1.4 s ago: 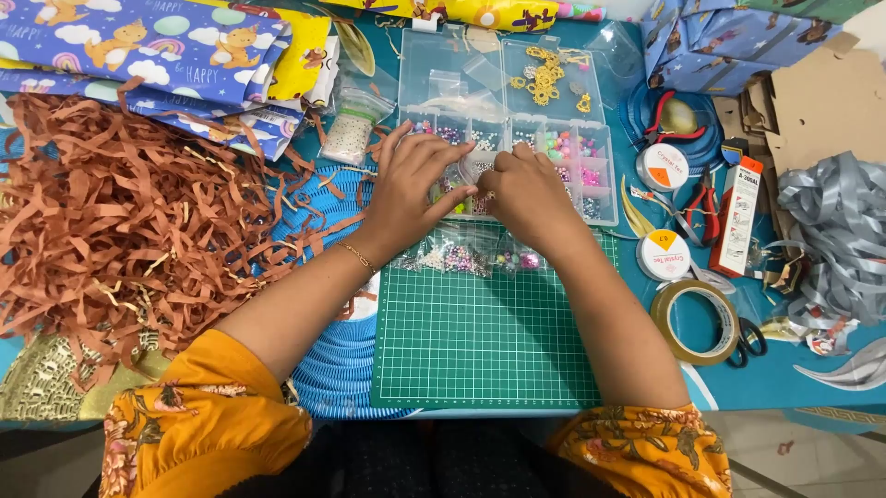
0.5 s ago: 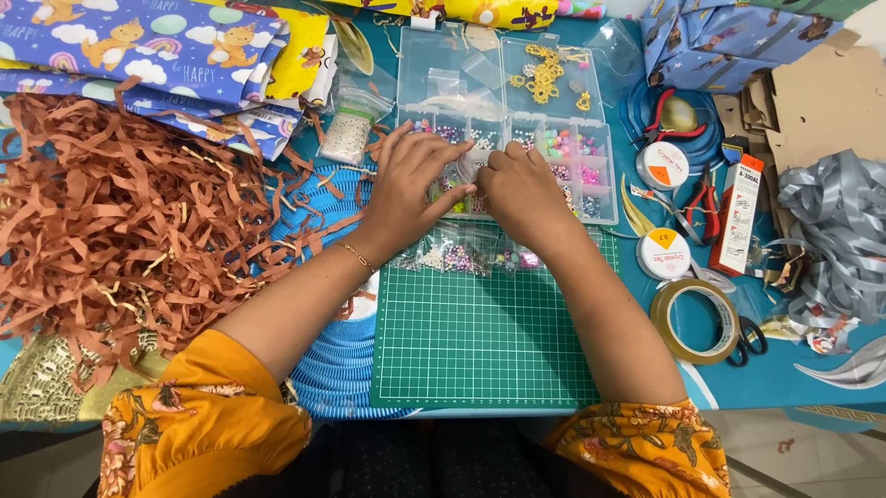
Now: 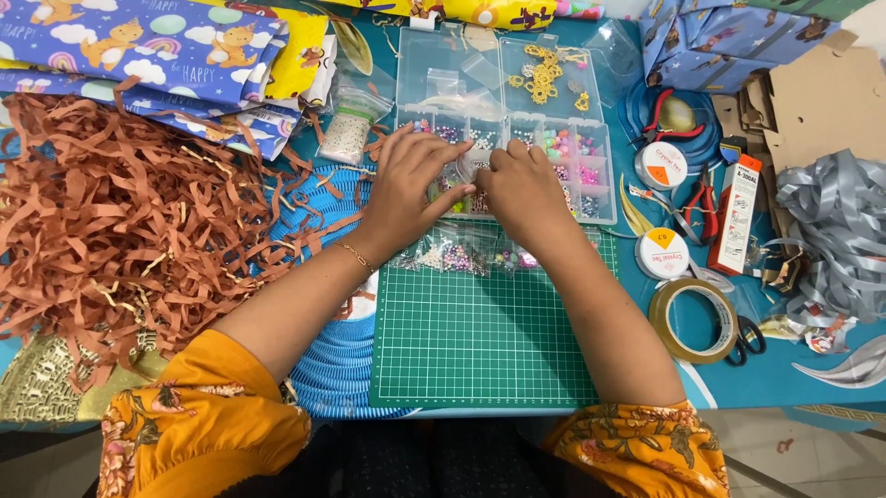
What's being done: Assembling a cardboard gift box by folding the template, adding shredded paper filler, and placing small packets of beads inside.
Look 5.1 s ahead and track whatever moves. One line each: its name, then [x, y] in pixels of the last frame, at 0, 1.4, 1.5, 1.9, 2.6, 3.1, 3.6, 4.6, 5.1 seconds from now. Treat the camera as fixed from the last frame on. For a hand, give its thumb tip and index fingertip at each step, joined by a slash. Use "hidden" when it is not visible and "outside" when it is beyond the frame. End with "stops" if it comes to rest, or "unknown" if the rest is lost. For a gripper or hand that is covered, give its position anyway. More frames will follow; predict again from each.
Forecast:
right hand: [490, 193]/[484, 186] [499, 174]/[492, 167] [494, 165]/[489, 156] [500, 181]/[495, 174] [484, 202]/[485, 193] [490, 200]/[489, 195] [479, 197]/[485, 191] [481, 192]/[489, 184] [480, 170]/[481, 166]

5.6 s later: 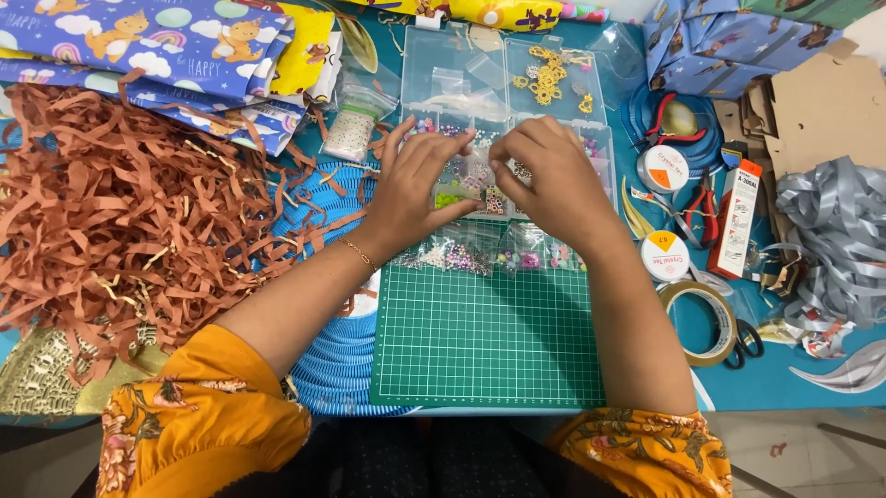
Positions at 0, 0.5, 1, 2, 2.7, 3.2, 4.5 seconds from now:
left hand: [483, 200]/[474, 133] [477, 182]/[470, 135] [478, 185]/[471, 137] [477, 189]/[474, 138] [477, 191]/[475, 142] [476, 186]/[472, 140] [474, 176]/[466, 129]
right hand: [494, 166]/[495, 165] [497, 159]/[487, 149] [478, 195]/[483, 186] [486, 193]/[488, 187] [494, 169]/[494, 165] [474, 175]/[472, 167] [487, 196]/[484, 193]

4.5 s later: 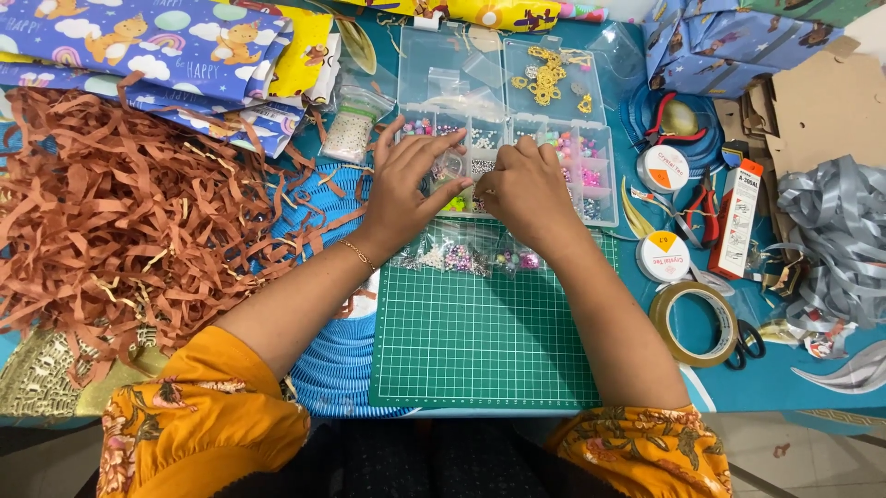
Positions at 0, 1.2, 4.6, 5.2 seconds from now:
small clear bead packet: [446, 167] [450, 169] [437, 287] [437, 287]
left hand: [474, 177]/[465, 131] [477, 180]/[466, 130] outside [254, 45]/[307, 67]
right hand: [488, 197]/[484, 195] [479, 201]/[484, 195] [248, 377]/[231, 339] [262, 345]/[262, 345]

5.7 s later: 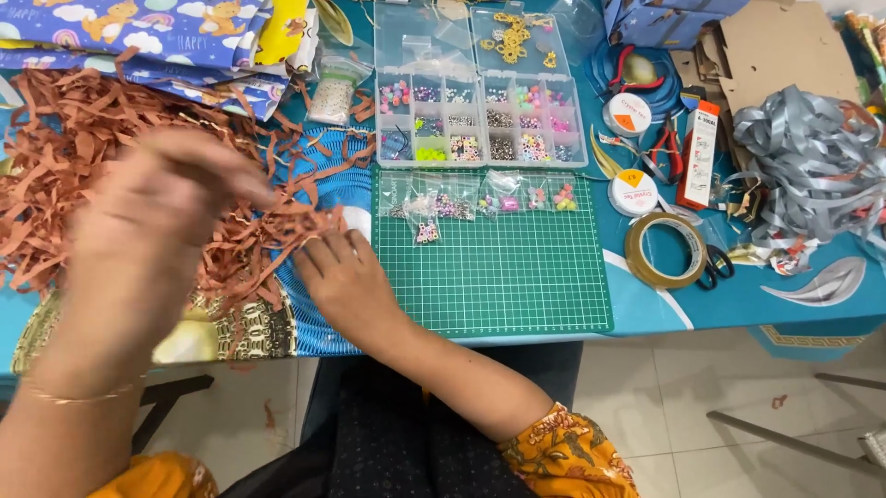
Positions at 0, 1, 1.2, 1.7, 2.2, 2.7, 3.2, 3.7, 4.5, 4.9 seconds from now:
brown cardboard box template: [781, 59] [781, 59] [781, 59] [781, 59] [781, 59] [805, 85] hidden hidden [448, 294] [446, 297]
bundle of silver-gray ribbon: [807, 160] [807, 160] [807, 160] [807, 160] [807, 160] outside [833, 196] stops
left hand: [191, 183]/[224, 163] outside/[21, 266] [183, 121]/[155, 99] [494, 368]/[507, 337] [546, 360]/[549, 350] [544, 360]/[546, 355] [530, 357]/[533, 343] [484, 314]/[500, 271] [325, 330]/[244, 267] [296, 337]/[250, 271]
right hand: [305, 259]/[299, 253] [311, 310]/[303, 294] [341, 331]/[326, 312] [669, 235]/[666, 211] [719, 130]/[736, 121] [873, 77]/[850, 91] unknown

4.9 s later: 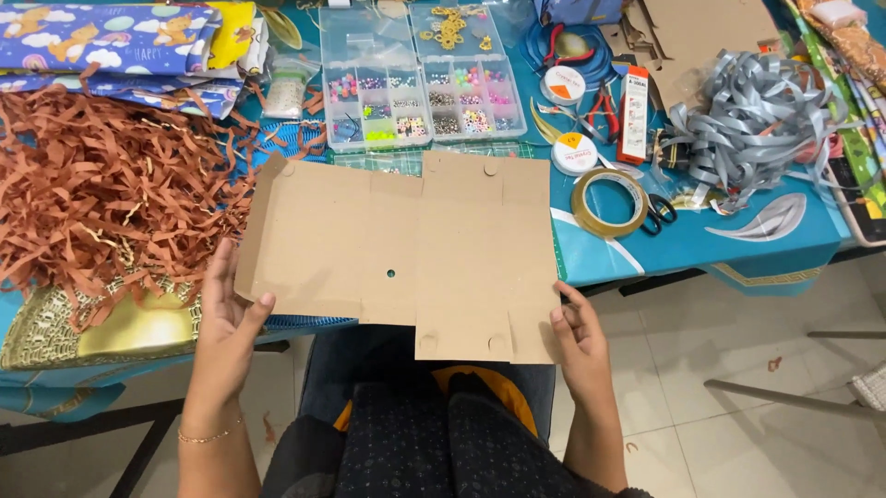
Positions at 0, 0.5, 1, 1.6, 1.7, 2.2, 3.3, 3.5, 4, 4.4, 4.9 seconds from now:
brown cardboard box template: [408, 252] [427, 217] [409, 225] [415, 225] [417, 225] [412, 221] [405, 222] stops
left hand: [269, 296]/[223, 241] [275, 303]/[231, 249] [363, 315]/[344, 267] [454, 335]/[462, 292] [458, 317]/[466, 294] [485, 285]/[483, 255] [500, 280]/[495, 280] [497, 282]/[491, 284] [500, 279]/[499, 282] [499, 274]/[505, 278] [491, 289]/[491, 277]
right hand: [564, 317]/[567, 290] [605, 298]/[623, 260] [577, 293]/[597, 257] [564, 313]/[557, 286] [568, 295]/[567, 283] [514, 262]/[504, 251] [512, 287]/[505, 287] [512, 287]/[504, 287] [512, 285]/[509, 294] [511, 286]/[510, 294] [514, 285]/[517, 280]

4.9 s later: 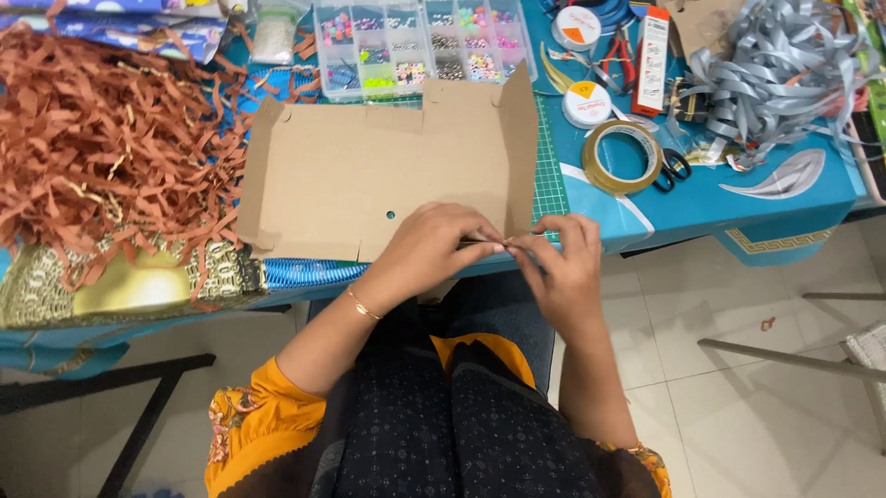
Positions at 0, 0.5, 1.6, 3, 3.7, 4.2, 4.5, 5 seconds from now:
brown cardboard box template: [396, 174] [394, 175] [425, 168] [417, 179] [425, 167] stops
left hand: [492, 246]/[492, 233] [374, 261]/[377, 244] [438, 225]/[438, 223] [449, 256]/[481, 198] [461, 226]/[450, 228] [461, 224]/[452, 225] [461, 226]/[454, 229] [464, 264]/[465, 223]
right hand: [515, 242]/[519, 236] [455, 235]/[456, 228] [468, 239]/[466, 246] [468, 231]/[472, 241] [462, 240]/[464, 246] [467, 241]/[468, 246] [464, 240]/[467, 242] [470, 235]/[465, 233]

